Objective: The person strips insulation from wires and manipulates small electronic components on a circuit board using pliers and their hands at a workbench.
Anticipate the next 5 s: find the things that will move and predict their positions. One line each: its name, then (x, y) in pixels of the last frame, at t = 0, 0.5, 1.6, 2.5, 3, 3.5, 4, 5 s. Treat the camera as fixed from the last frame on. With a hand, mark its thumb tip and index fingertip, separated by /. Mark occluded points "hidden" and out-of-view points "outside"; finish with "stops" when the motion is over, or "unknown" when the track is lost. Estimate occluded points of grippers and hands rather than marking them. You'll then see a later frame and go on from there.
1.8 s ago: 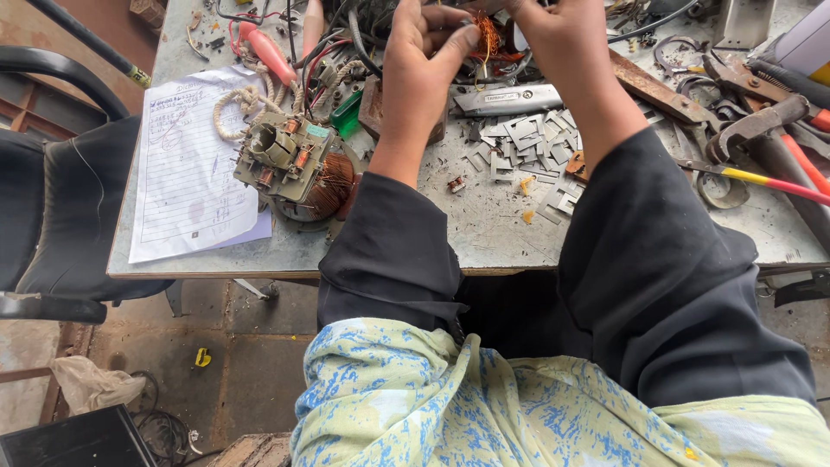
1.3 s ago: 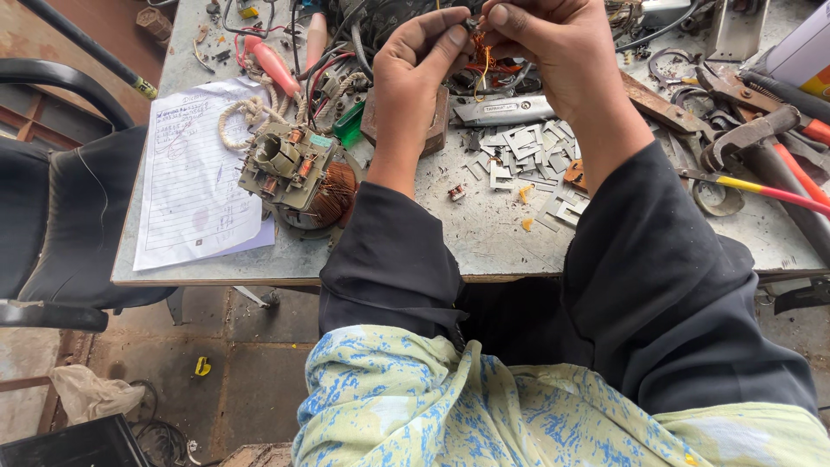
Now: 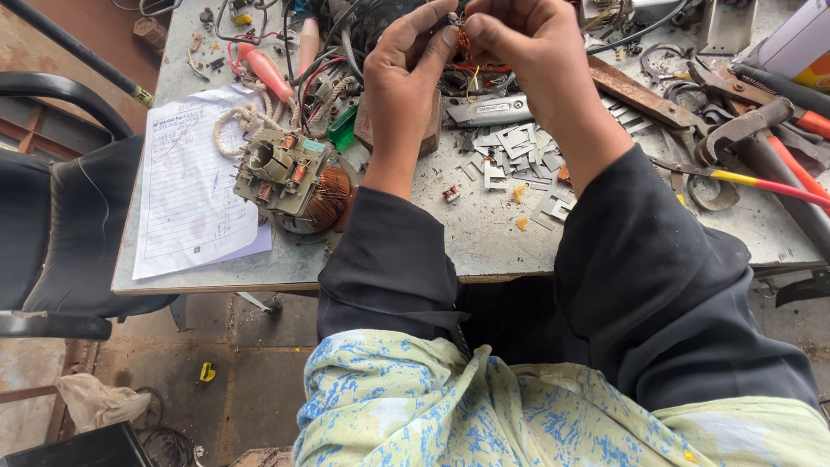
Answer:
pliers with yellow and red handles: (715, 174) (715, 174) (715, 174) (715, 174) (715, 174) (765, 133) (449, 75) (497, 28)
small component with thin copper wire: (456, 19) (457, 20) (463, 24) (468, 7) (452, 1) outside (400, 4) outside
left hand: (452, 36)/(447, 6) (452, 31)/(452, 6) (452, 27)/(456, 32) (458, 10)/outside (444, 4)/outside (433, 4)/outside (392, 6)/outside (424, 1)/outside
right hand: (476, 24)/(472, 10) (466, 28)/(467, 15) (479, 27)/(479, 20) (473, 15)/(476, 8) (733, 130)/(746, 110) (829, 148)/(829, 124) (477, 113)/(478, 83) (501, 76)/(498, 0)

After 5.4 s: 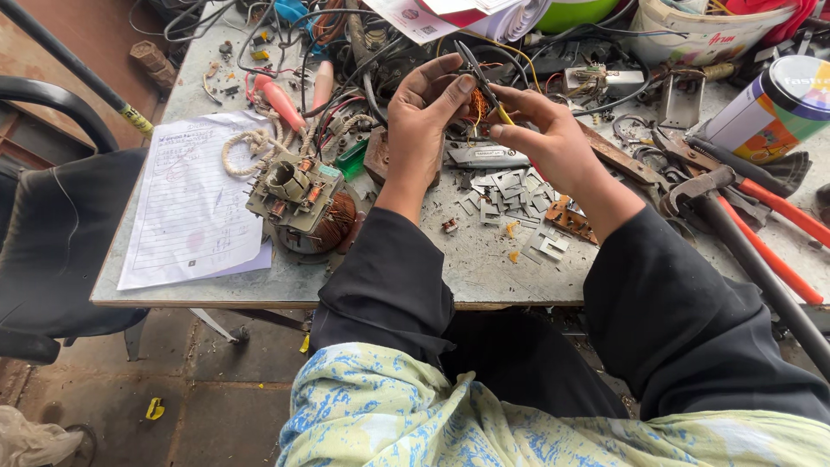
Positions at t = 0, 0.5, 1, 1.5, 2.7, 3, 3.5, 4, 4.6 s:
pliers with yellow and red handles: (493, 99) (478, 97) (481, 111) (484, 110) (494, 112) stops
left hand: (466, 82)/(464, 64) (460, 77)/(458, 68) (463, 84)/(462, 79) (464, 86)/(463, 78) (455, 80)/(458, 74) (454, 82)/(456, 69) (467, 85)/(461, 81) (460, 79)/(458, 69) (475, 88)/(473, 81)
right hand: (496, 133)/(490, 87) (483, 118)/(470, 112) (479, 123)/(472, 126) (481, 118)/(474, 127) (486, 134)/(497, 110) (487, 137)/(503, 104) (483, 133)/(481, 129) (486, 129)/(501, 101) (487, 127)/(481, 120)

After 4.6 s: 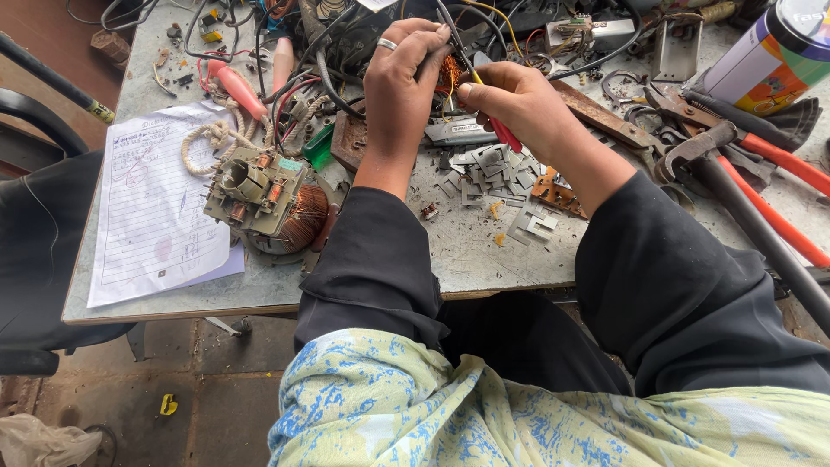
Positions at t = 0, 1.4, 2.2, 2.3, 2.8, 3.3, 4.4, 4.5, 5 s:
small component with thin copper wire: (447, 31) (445, 49) (438, 47) (441, 48) (434, 45) (423, 45) (431, 51) (432, 51) (441, 50)
left hand: (448, 44)/(444, 36) (446, 53)/(440, 36) (438, 55)/(433, 40) (440, 53)/(434, 39) (431, 51)/(431, 37) (418, 51)/(434, 51) (425, 59)/(438, 59) (424, 57)/(438, 57) (439, 57)/(440, 46)
right hand: (466, 89)/(460, 81) (456, 101)/(476, 52) (452, 96)/(461, 85) (452, 97)/(458, 86) (454, 97)/(463, 76) (460, 104)/(474, 54) (461, 99)/(477, 62) (462, 98)/(477, 66) (471, 77)/(476, 33)

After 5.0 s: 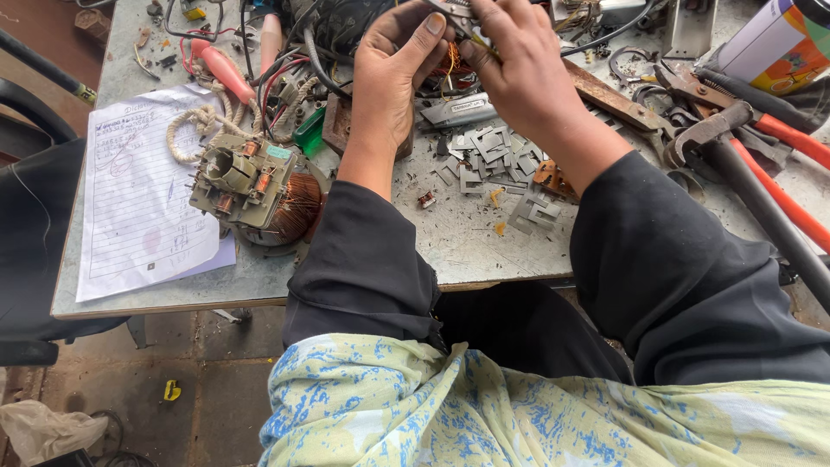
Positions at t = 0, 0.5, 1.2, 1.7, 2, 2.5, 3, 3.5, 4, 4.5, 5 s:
pliers with yellow and red handles: (475, 29) (469, 39) (470, 17) (478, 5) (478, 10) (476, 19) (464, 34) (469, 31) (463, 26) (475, 45) hidden
left hand: (434, 23)/(436, 10) (432, 23)/(426, 21) (428, 9)/outside (421, 16)/(430, 1) (424, 22)/(439, 21) (422, 26)/(435, 14) (427, 32)/(429, 19) (430, 23)/(428, 11) (433, 22)/(433, 11) (426, 24)/(434, 14) (415, 17)/(409, 8)
right hand: (470, 44)/outside (456, 49)/(470, 36) (459, 64)/(459, 26) (475, 53)/(482, 19) (477, 59)/(486, 29) (466, 57)/(499, 39) (461, 65)/(483, 51) (476, 60)/(490, 39) (487, 68)/(466, 26) (457, 85)/(452, 29) (573, 25)/outside

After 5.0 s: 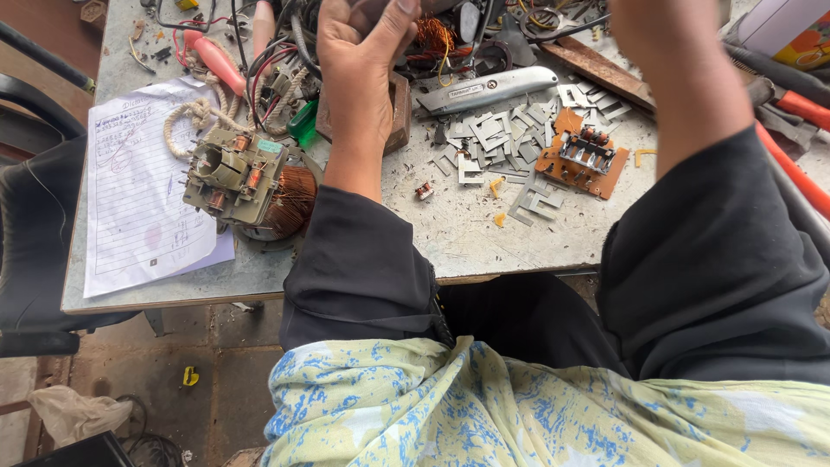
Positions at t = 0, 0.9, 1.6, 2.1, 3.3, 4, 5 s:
orange circuit board: (582, 154) (582, 154) (582, 154) (582, 154) (564, 155) (493, 46) (462, 58)
left hand: (401, 7)/outside (482, 81)/(480, 39) (454, 81)/(442, 79) (495, 143)/(491, 125) (520, 159)/(521, 122) (505, 89)/(500, 56) (474, 69)/(467, 24)
right hand: (571, 8)/outside (574, 83)/(574, 65) (476, 151)/(463, 142) (571, 103)/(574, 83) (542, 128)/(558, 102) (526, 44)/(542, 26) (511, 39)/(509, 18)

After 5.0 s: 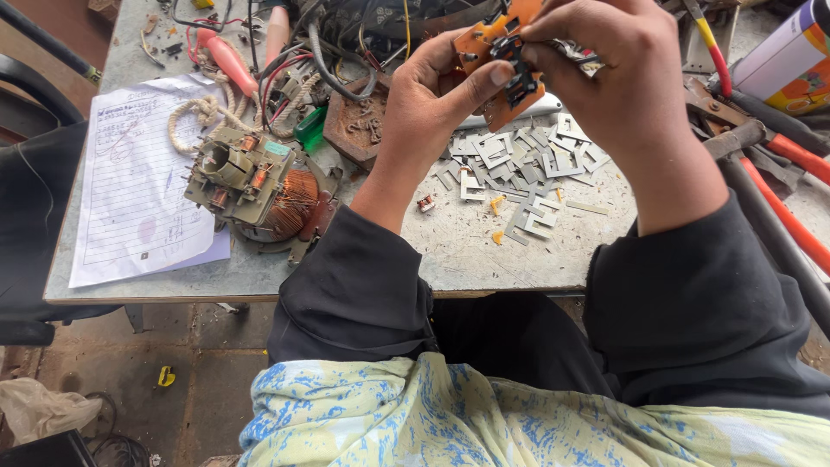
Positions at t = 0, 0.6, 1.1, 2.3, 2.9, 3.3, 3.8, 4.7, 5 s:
pliers with yellow and red handles: (690, 10) (690, 10) (690, 10) outside outside outside (553, 27) (529, 51) (533, 48)
orange circuit board: (503, 67) (505, 56) (499, 53) (471, 41) (494, 62) (483, 67) (441, 52) (455, 58) (454, 51)
left hand: (497, 79)/(492, 36) (514, 92)/(504, 39) (508, 76)/(500, 13) (491, 64)/(488, 12) (491, 81)/(499, 29) (480, 77)/(488, 17) (464, 50)/outside (475, 54)/(472, 16) (465, 51)/(465, 11)
right hand: (537, 54)/(538, 34) (529, 60)/(533, 47) (516, 64)/(512, 40) outside (592, 6)/outside outside/(575, 23) (565, 56)/(562, 50) (531, 80)/(534, 66) (540, 78)/(538, 60)

